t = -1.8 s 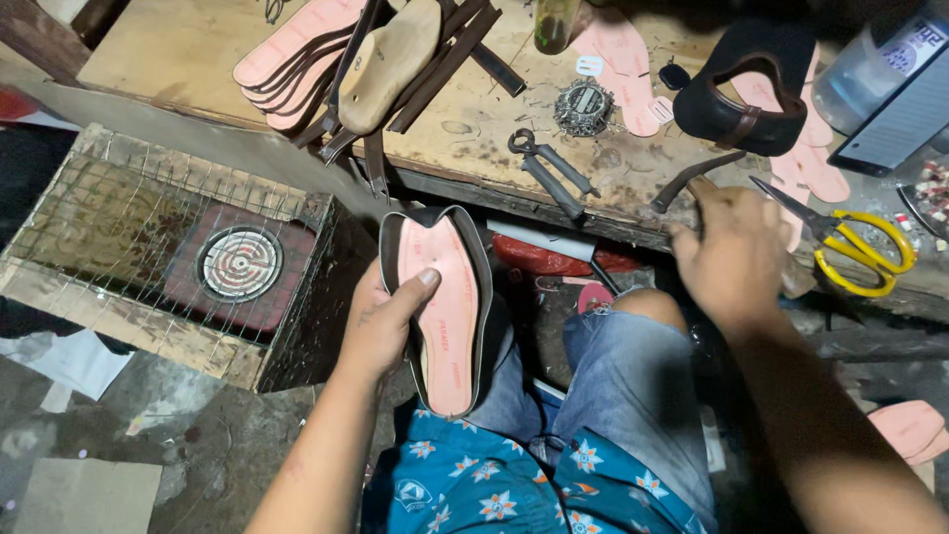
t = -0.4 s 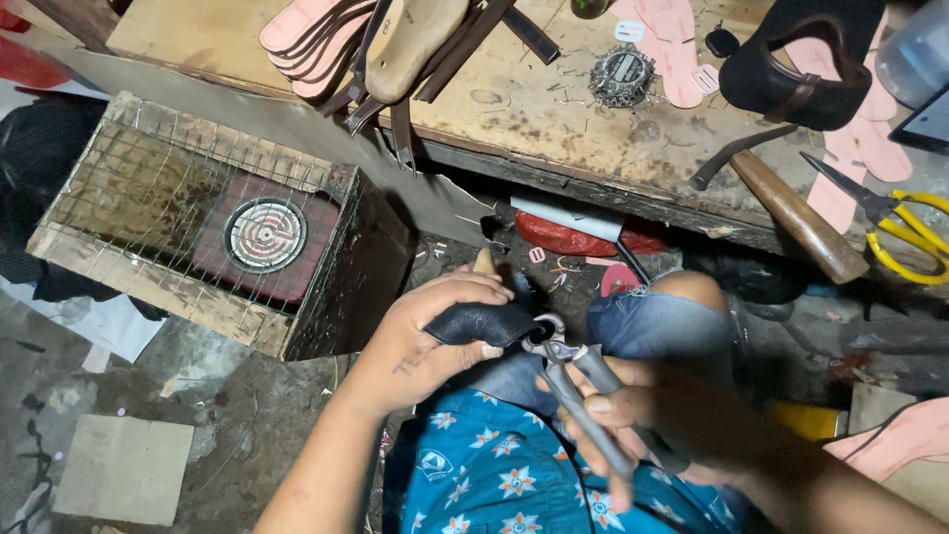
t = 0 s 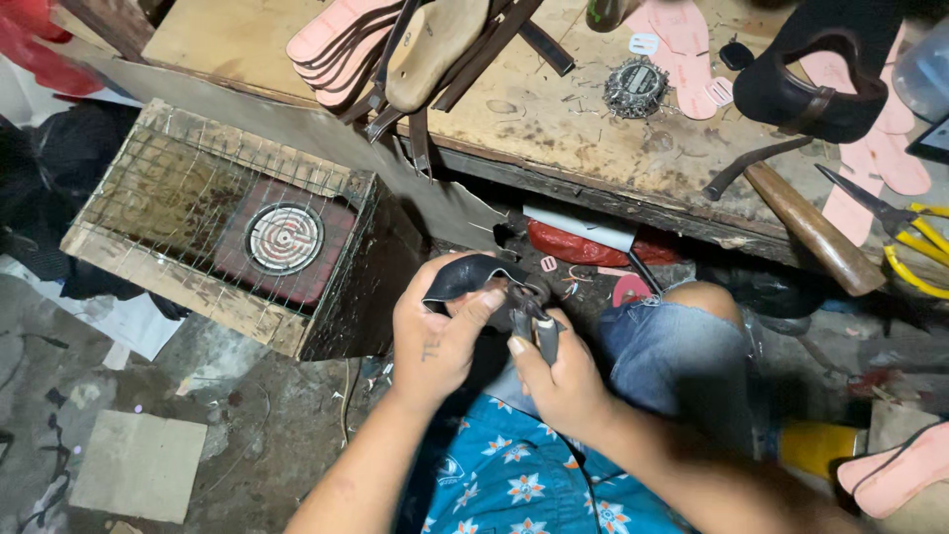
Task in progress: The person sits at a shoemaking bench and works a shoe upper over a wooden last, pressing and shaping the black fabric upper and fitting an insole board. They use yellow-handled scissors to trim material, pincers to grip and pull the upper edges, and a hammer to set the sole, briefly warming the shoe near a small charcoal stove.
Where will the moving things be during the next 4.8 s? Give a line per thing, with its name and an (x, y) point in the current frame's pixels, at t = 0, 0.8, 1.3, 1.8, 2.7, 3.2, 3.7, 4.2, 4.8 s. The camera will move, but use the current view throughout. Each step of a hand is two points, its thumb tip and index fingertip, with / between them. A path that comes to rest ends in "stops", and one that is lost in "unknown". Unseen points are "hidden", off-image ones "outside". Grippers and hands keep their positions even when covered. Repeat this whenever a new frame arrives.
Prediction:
black shoe upper on wooden last with pink insole: (472, 285) (548, 309) (556, 329) (557, 320) (581, 305) (578, 296) (577, 286) (536, 307) (653, 289)
grey-handled metal pincers: (534, 323) (542, 358) (562, 383) (551, 338) (562, 349) (557, 342) (546, 311) (632, 345) (738, 336)
left hand: (494, 298)/(482, 266) (504, 336)/(519, 304) (505, 372)/(524, 337) (507, 330)/(522, 300) (537, 338)/(552, 287) (538, 307)/(544, 281) (517, 322)/(530, 271) (511, 297)/(492, 244) (657, 320)/(665, 256)
right hand: (515, 342)/(520, 340) (535, 378)/(519, 359) (557, 405)/(566, 410) (546, 355)/(565, 340) (567, 378)/(575, 353) (562, 369)/(569, 345) (547, 333)/(559, 316) (601, 363)/(611, 333) (710, 358)/(707, 318)

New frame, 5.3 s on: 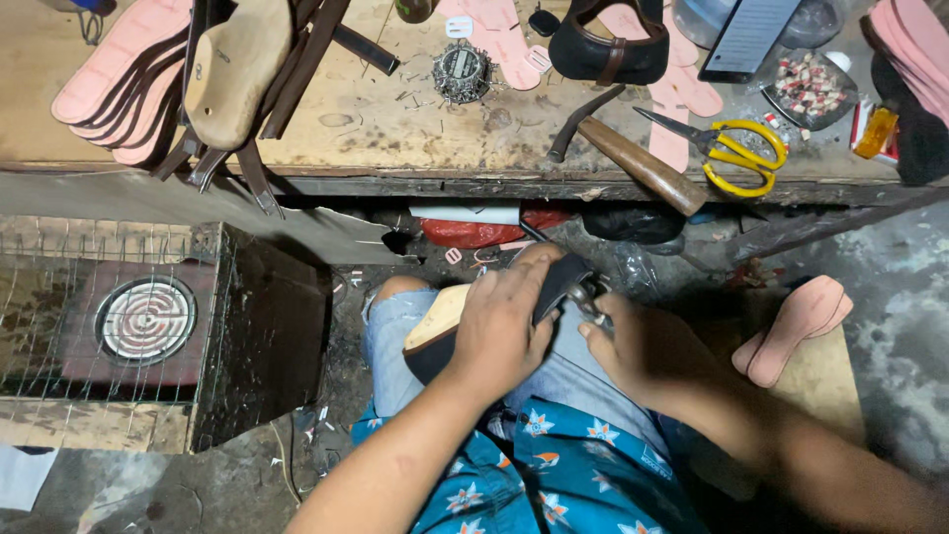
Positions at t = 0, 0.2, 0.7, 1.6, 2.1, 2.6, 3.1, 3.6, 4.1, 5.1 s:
black shoe upper on wooden last with pink insole: (472, 314) (527, 283) (519, 289) (503, 299) (507, 297) (504, 307) (499, 302) (495, 295) (509, 301) (500, 285)
grey-handled metal pincers: (592, 309) (579, 280) (589, 315) (548, 277) (573, 304) (552, 317) (539, 313) (531, 295) (541, 295) (549, 286)
left hand: (549, 321)/(548, 260) (548, 283)/(541, 242) (531, 304)/(529, 248) (518, 284)/(511, 236) (508, 294)/(507, 241) (509, 328)/(514, 270) (505, 316)/(504, 261) (502, 295)/(508, 241) (517, 273)/(530, 250) (511, 292)/(492, 250)
right hand: (587, 330)/(599, 314) (564, 286)/(580, 276) (564, 303)/(564, 301) (538, 290)/(555, 274) (552, 297)/(556, 298) (559, 344)/(561, 304) (540, 330)/(546, 304) (543, 319)/(550, 303) (559, 323)/(565, 309) (555, 317)/(560, 296)

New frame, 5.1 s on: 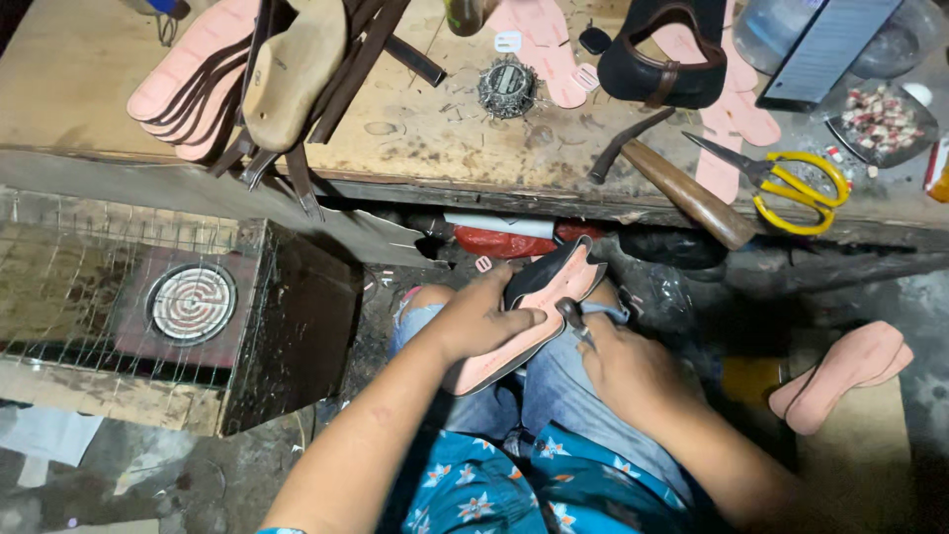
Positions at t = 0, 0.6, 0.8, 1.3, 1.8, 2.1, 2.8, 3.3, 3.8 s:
black shoe upper on wooden last with pink insole: (526, 314) (537, 356) (511, 323) (465, 423) (467, 354) (470, 378) (500, 410) outside outside
grey-handled metal pincers: (577, 322) (560, 386) (552, 416) (524, 524) stops
left hand: (537, 323)/(521, 278) (484, 328)/(515, 289) (435, 322)/(486, 309) (419, 396)/(474, 358) (435, 365)/(450, 320) (439, 400)/(455, 339) (463, 462)/(482, 378) outside/(468, 479) outside/(456, 504)
right hand: (580, 353)/(588, 331) (569, 428)/(556, 393) (555, 421)/(584, 403) (540, 373)/(529, 331) (517, 376)/(500, 350) (524, 363)/(518, 315) (558, 370)/(526, 323) (547, 519)/(530, 492) (553, 519)/(549, 495)

